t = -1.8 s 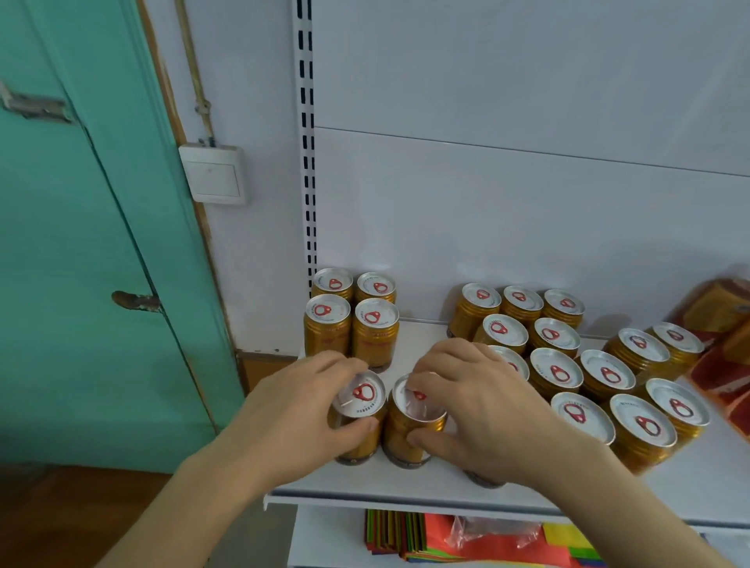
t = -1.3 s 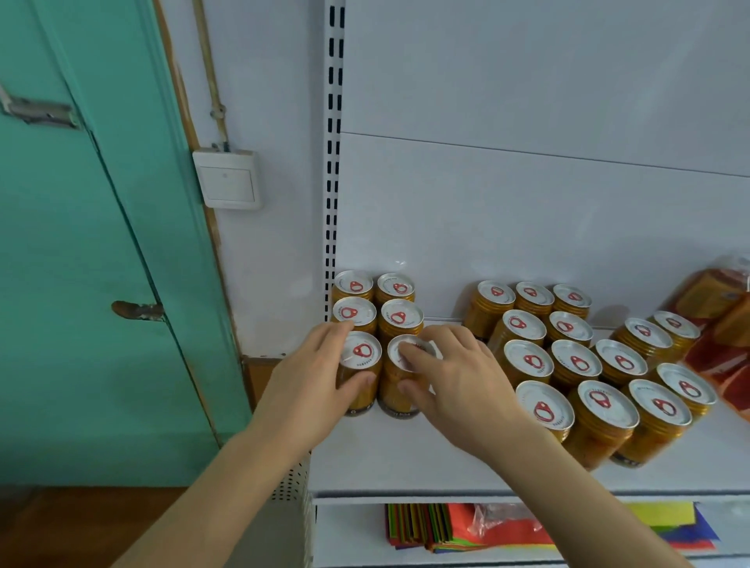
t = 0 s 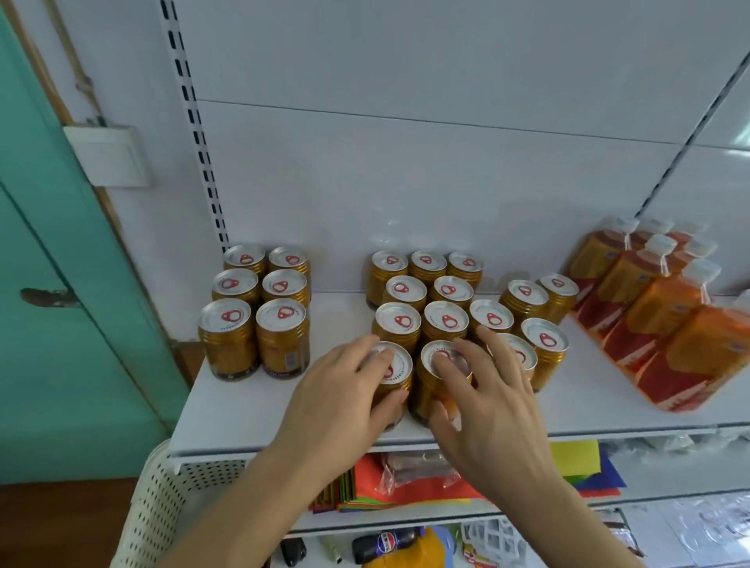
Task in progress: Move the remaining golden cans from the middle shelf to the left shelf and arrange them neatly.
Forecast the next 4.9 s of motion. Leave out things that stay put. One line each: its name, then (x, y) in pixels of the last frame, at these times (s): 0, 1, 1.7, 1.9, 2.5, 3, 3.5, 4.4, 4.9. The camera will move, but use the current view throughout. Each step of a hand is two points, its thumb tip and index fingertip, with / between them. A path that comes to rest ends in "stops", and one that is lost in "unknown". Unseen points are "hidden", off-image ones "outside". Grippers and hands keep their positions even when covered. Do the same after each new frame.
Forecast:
golden can: (389, 381) (213, 380) (224, 374) (204, 374) stops
golden can: (441, 381) (278, 380) (271, 378) (279, 378) stops
golden can: (387, 278) (387, 278) (387, 278) (387, 278) (391, 271) (353, 282) (336, 280) (330, 260) (330, 260)
golden can: (427, 268) (427, 268) (427, 268) (427, 268) (424, 268) (384, 274) (369, 279) (370, 262) (370, 262)
golden can: (404, 294) (404, 294) (404, 294) (404, 294) (404, 294) (404, 294) (404, 294) (414, 296) (375, 304)
golden can: (451, 293) (451, 293) (451, 293) (451, 293) (451, 293) (451, 293) (451, 293) (450, 292) (414, 293)
left hand: (403, 391)/(392, 355) (229, 393)/(221, 358) (235, 388)/(223, 347) (261, 348)/(253, 309) (381, 276)/(394, 257) (356, 274)/(349, 274) (335, 270)/(333, 268) (415, 291)/(415, 291) (390, 288)/(376, 283)
right hand: (441, 411)/(444, 370) (278, 403)/(292, 361) (265, 401)/(288, 353) (324, 346)/(352, 313) (431, 265)/(421, 260) (388, 268)/(388, 264) (368, 265)/(369, 261) (442, 285)/(441, 284) (402, 293)/(399, 288)

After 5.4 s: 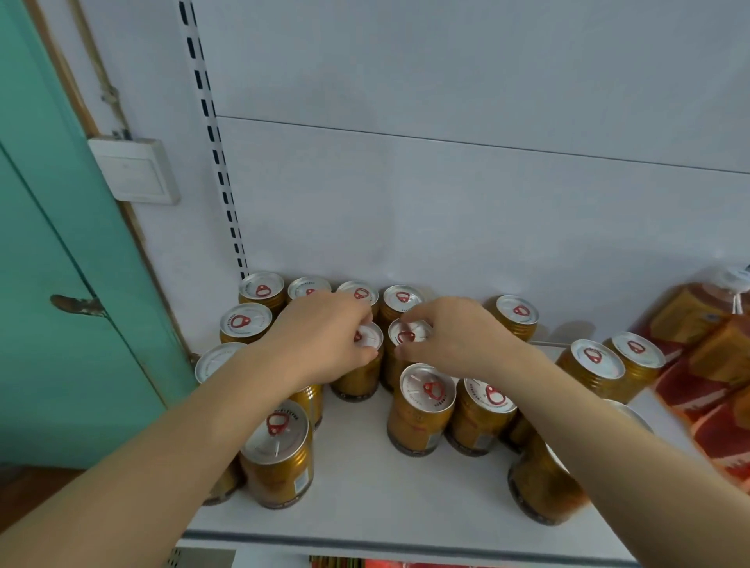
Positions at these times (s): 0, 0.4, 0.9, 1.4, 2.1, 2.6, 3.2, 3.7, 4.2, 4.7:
golden can: (360, 362) (356, 355) (355, 345) (354, 334) stops
golden can: (420, 409) (420, 409) (420, 409) (405, 418) (356, 399) (350, 382) stops
golden can: (480, 415) (480, 415) (480, 415) (456, 421) (403, 405) (406, 397) (411, 389) stops
golden can: (546, 483) (546, 483) (546, 483) (546, 483) (546, 483) (546, 483) (550, 488) (380, 465) (358, 453) (358, 450)
golden can: (628, 417) (628, 417) (628, 417) (628, 417) (628, 417) (612, 446) (595, 477) (442, 486) (417, 466) (416, 466)
left hand: (373, 342)/(366, 335) (375, 340)/(360, 319) (424, 341)/(404, 314) (424, 417)/(405, 398) (373, 391)/(365, 363) (468, 440)/(457, 393) (557, 518)/(534, 472) (377, 485)/(364, 444) (359, 473)/(349, 433) (366, 479)/(354, 428)
right hand: (397, 343)/(399, 319) (391, 345)/(406, 315) (436, 341)/(442, 338) (450, 428)/(444, 383) (397, 401)/(404, 368) (518, 406)/(518, 375) (588, 506)/(594, 457) (448, 520)/(450, 456) (422, 499)/(433, 443) (416, 494)/(431, 436)

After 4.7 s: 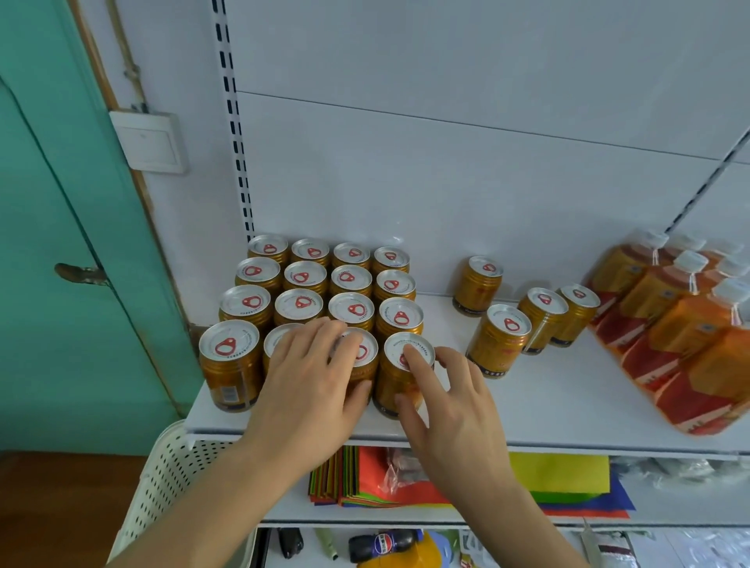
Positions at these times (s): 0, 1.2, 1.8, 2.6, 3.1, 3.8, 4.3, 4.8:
golden can: (404, 374) (404, 389) stops
golden can: (499, 338) (458, 320) (441, 307) (440, 297) (439, 291) stops
golden can: (477, 286) (459, 283) (424, 267) stops
golden can: (540, 319) (540, 319) (540, 319) (540, 319) (543, 323) (461, 346) (449, 328) (449, 323)
golden can: (572, 314) (572, 314) (572, 314) (572, 314) (577, 312) (512, 378) (466, 386) (464, 379)
left hand: (364, 384)/(354, 347) (468, 319)/(459, 304) (446, 302)/(442, 287) (502, 300)/(491, 264) (543, 328)/(544, 305) (468, 336)/(466, 326) (453, 323)/(447, 312) (458, 320)/(446, 297)
right hand: (404, 398)/(416, 354) (469, 279)/(459, 274) (432, 270)/(424, 270) (513, 269)/(499, 256) (580, 318)/(573, 316) (507, 387)/(504, 355) (460, 401)/(474, 354) (458, 389)/(469, 335)

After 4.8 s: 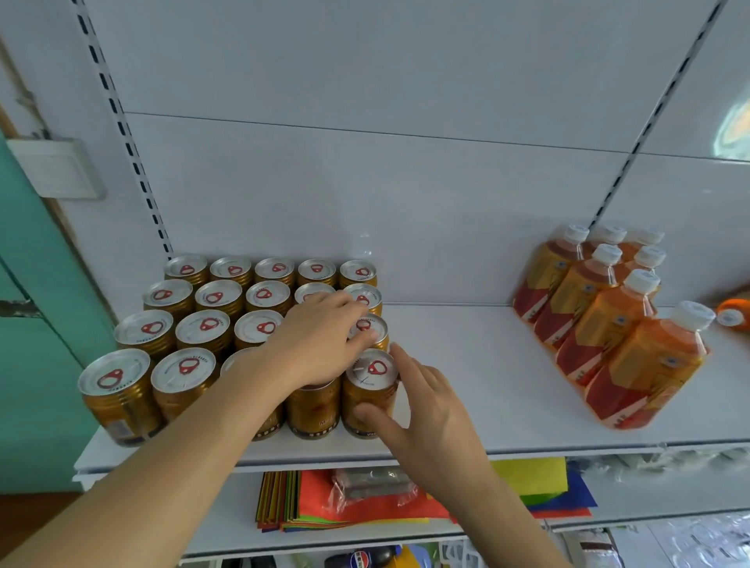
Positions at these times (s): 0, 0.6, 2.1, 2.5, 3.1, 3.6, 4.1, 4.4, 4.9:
golden can: (369, 392) (373, 370) stops
left hand: (376, 330)/(370, 306) (379, 345)/(369, 302) (390, 342)/(374, 296) (318, 363)/(303, 303) (288, 417)/(287, 311) (202, 418)/(217, 317) (152, 330)/(163, 282) (173, 347)/(177, 304) (149, 345)/(159, 287)
right hand: (361, 404)/(379, 346) (369, 427)/(379, 343) (395, 393)/(375, 286) (346, 389)/(335, 314) (290, 415)/(315, 330) (219, 411)/(245, 323) (169, 370)/(199, 306) (184, 367)/(209, 315) (129, 357)/(175, 298)

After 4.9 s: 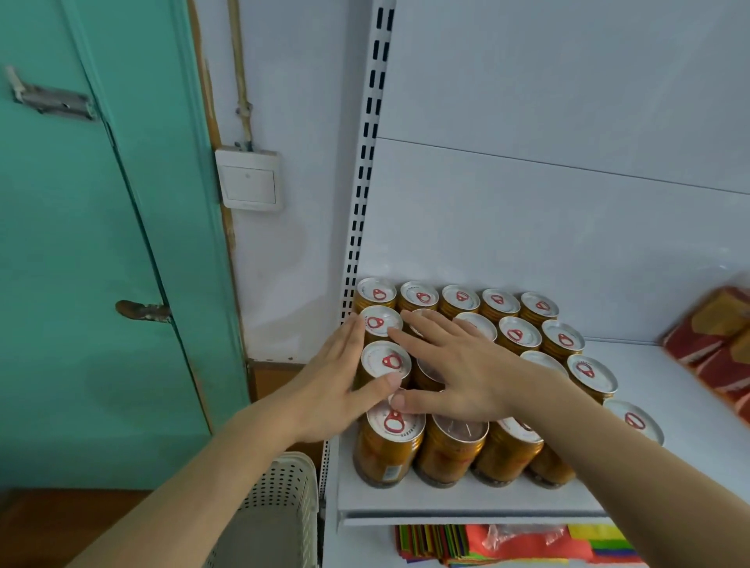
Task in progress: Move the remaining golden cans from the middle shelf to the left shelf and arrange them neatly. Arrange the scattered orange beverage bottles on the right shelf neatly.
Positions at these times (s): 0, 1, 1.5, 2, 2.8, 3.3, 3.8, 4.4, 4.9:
left hand: (402, 382)/(367, 313) (396, 313)/(381, 284) (458, 325)/(429, 277) outside/(699, 365) outside outside outside outside outside
right hand: (392, 395)/(387, 326) (395, 387)/(391, 315) (463, 382)/(469, 319) outside/(745, 426) outside outside outside outside outside

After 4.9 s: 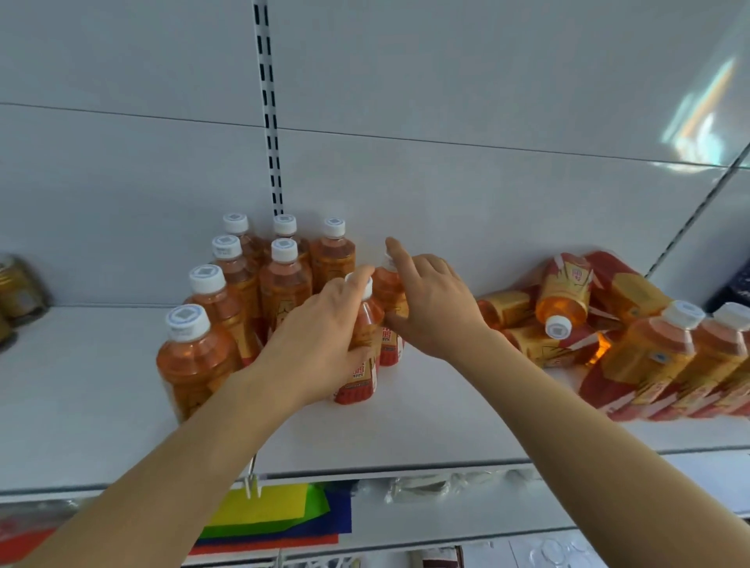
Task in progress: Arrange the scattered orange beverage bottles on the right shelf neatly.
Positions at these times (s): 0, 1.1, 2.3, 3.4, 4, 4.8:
orange drink bottle: (389, 310) (406, 297) stops
orange drink bottle: (642, 361) (662, 367) (432, 379) (440, 371) stops
orange drink bottle: (701, 363) (701, 369) (450, 336) (468, 323) stops
orange drink bottle: (564, 294) (564, 294) (564, 294) (564, 294) (577, 280) (440, 253)
orange drink bottle: (626, 289) (626, 289) (626, 289) (626, 289) (633, 279) (495, 251)
left hand: (374, 346)/(375, 263) (683, 368)/(676, 290) (440, 385)/(420, 306) (587, 332)/(549, 280) (590, 280)/(573, 246) (460, 231)/(436, 212)
right hand: (379, 312)/(392, 239) (682, 385)/(679, 295) (439, 338)/(448, 260) (612, 329)/(634, 281) (653, 247)/(655, 225) (514, 204)/(517, 191)

